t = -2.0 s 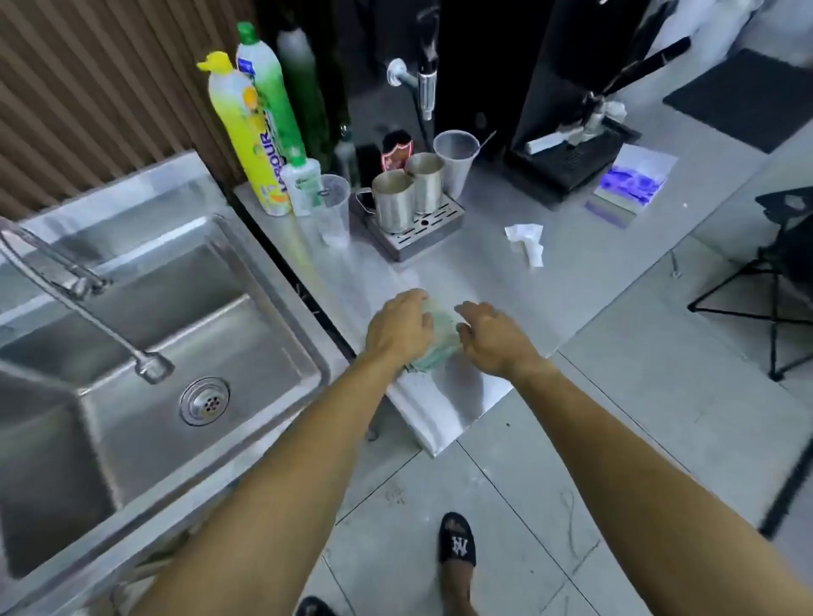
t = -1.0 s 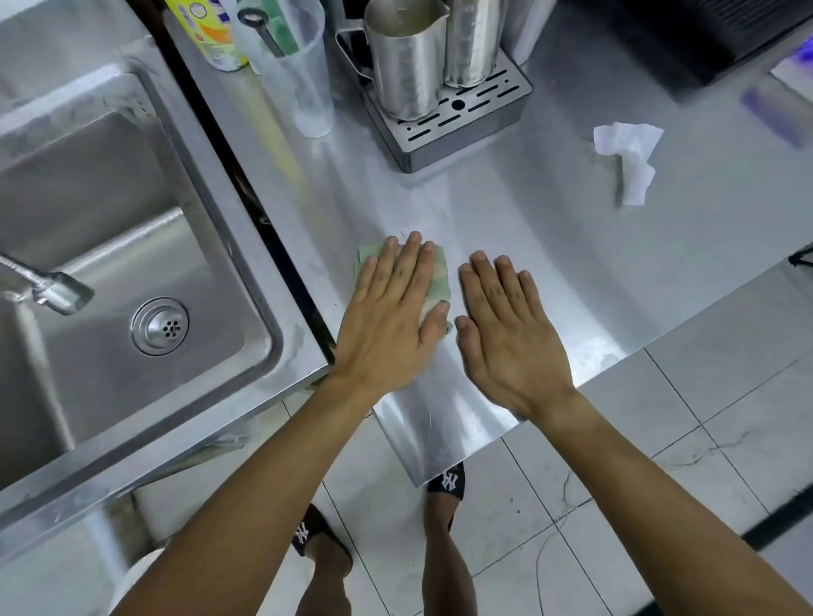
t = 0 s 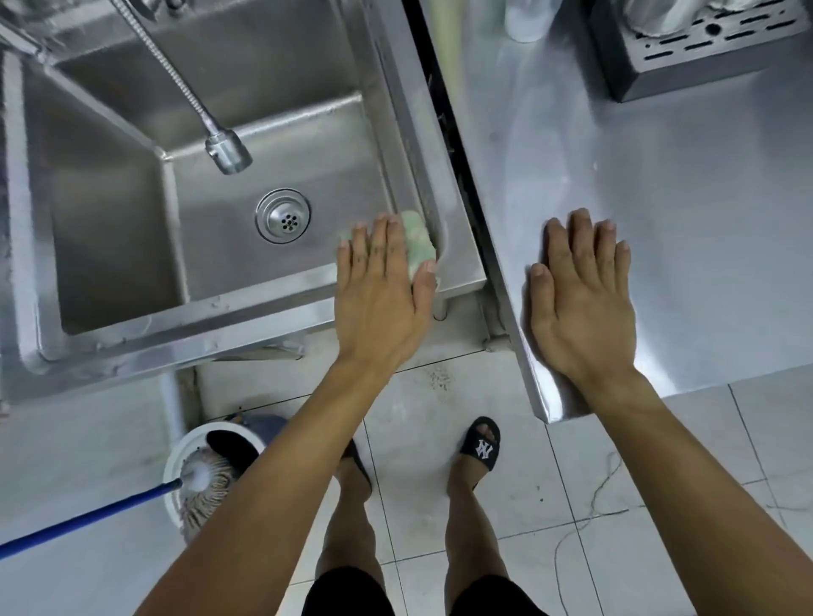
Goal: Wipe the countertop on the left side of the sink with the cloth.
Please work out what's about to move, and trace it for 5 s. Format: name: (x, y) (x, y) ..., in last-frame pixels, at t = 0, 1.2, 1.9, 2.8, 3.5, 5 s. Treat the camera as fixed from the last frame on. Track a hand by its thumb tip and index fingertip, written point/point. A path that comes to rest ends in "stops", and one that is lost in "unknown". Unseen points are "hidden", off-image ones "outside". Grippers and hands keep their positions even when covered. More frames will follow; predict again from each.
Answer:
light green cleaning cloth: (400, 248) (378, 262) (312, 281) (129, 330) (124, 333) (12, 338)
left hand: (418, 260)/(387, 216) (422, 264)/(401, 234) (353, 289)/(344, 253) (163, 336)/(164, 300) (150, 359)/(156, 317) (30, 359)/(19, 318)
right hand: (549, 267)/(565, 220) (488, 268)/(506, 216) (407, 273)/(424, 219) (276, 318)/(285, 271) (183, 336)/(185, 295) (93, 372)/(86, 340)

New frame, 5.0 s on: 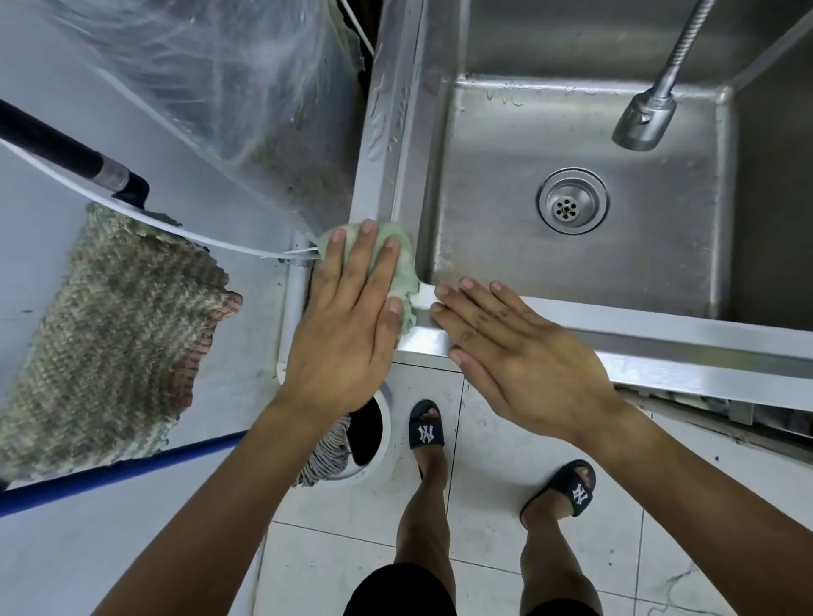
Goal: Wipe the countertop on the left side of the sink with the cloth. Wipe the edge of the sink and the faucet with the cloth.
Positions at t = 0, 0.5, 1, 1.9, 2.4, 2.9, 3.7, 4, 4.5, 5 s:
light green cleaning cloth: (375, 264) (373, 261) (384, 177) (396, 137) (402, 75) (408, 35) outside outside outside outside
left hand: (389, 297)/(386, 242) (389, 298)/(387, 241) (403, 209)/(401, 154) (406, 172)/(415, 115) (415, 103)/(419, 49) (415, 91)/(410, 47) (426, 129)/(402, 86) (425, 124)/(403, 76) (432, 92)/(412, 47) (430, 88)/(416, 43)
right hand: (460, 344)/(447, 297) (457, 345)/(445, 295) (458, 339)/(443, 288) (380, 293)/(393, 235) (387, 274)/(398, 215) (448, 200)/(417, 179) outside outside outside outside

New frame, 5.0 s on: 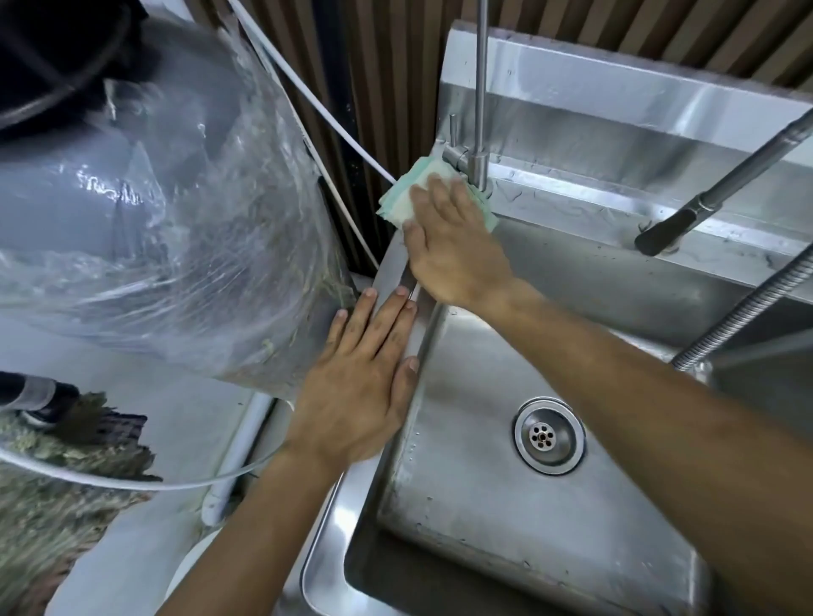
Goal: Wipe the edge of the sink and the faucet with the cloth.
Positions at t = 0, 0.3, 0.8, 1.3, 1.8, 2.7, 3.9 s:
light green cleaning cloth: (432, 198) (432, 184) (437, 182) (440, 175) (426, 207) (440, 209) (503, 40)
left hand: (408, 357)/(406, 304) (415, 349)/(407, 295) (413, 352)/(410, 299) (412, 351)/(408, 299) (415, 353)/(406, 299) (422, 353)/(411, 299) (463, 281)/(457, 222)
right hand: (415, 219)/(424, 180) (403, 210)/(415, 170) (403, 205)/(427, 166) (399, 188)/(420, 150) (417, 239)/(406, 198) (450, 203)/(432, 187) (477, 102)/(455, 42)

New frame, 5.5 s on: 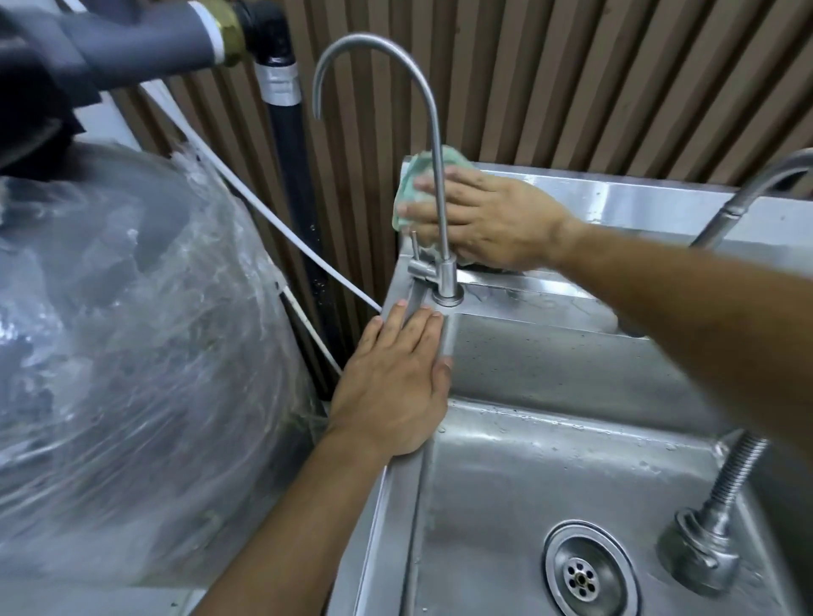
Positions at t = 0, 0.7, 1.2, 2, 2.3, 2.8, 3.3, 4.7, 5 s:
light green cleaning cloth: (432, 193) (585, 195) (537, 189) (574, 299) (517, 281) (516, 280) (523, 280) hidden (462, 254)
right hand: (446, 239)/(405, 208) (548, 210)/(588, 161) (510, 225)/(529, 161) (535, 295)/(572, 271) (506, 298)/(515, 270) (505, 299)/(511, 269) (521, 293)/(510, 281) unknown

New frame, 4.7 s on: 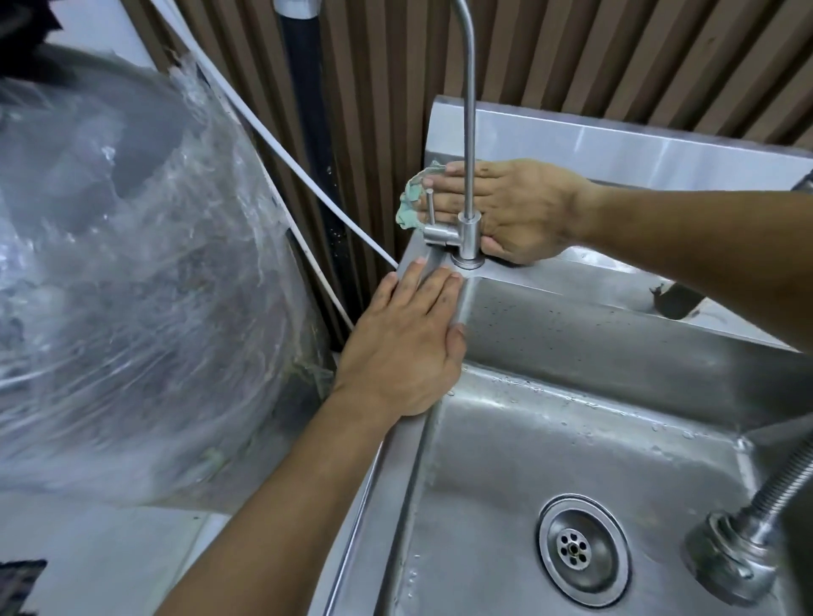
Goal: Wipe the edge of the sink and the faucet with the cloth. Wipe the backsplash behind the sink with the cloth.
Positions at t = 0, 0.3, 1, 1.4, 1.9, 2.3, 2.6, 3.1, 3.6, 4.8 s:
light green cleaning cloth: hidden (492, 212) (626, 258) (591, 252) (621, 255) (605, 254) (606, 255) (606, 253) (598, 255) outside
left hand: (459, 320)/(457, 265) (458, 323)/(457, 269) (465, 317)/(459, 268) (461, 322)/(456, 275) (542, 295)/(548, 227) (522, 313)/(532, 241) (520, 309)/(534, 240) (503, 308)/(534, 237) (526, 309)/(540, 236) (592, 283)/(592, 243)

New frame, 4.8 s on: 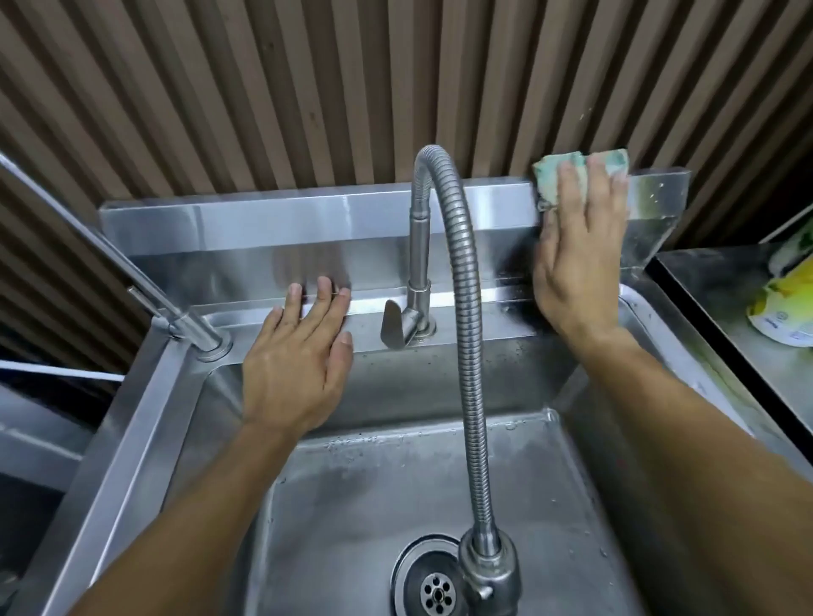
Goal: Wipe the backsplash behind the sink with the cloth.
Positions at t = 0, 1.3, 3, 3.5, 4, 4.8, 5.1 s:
light green cleaning cloth: (581, 182) (528, 185) hidden (468, 232) (485, 197) (659, 219) (635, 179)
right hand: (551, 217)/(564, 167) (488, 221)/(522, 168) unknown

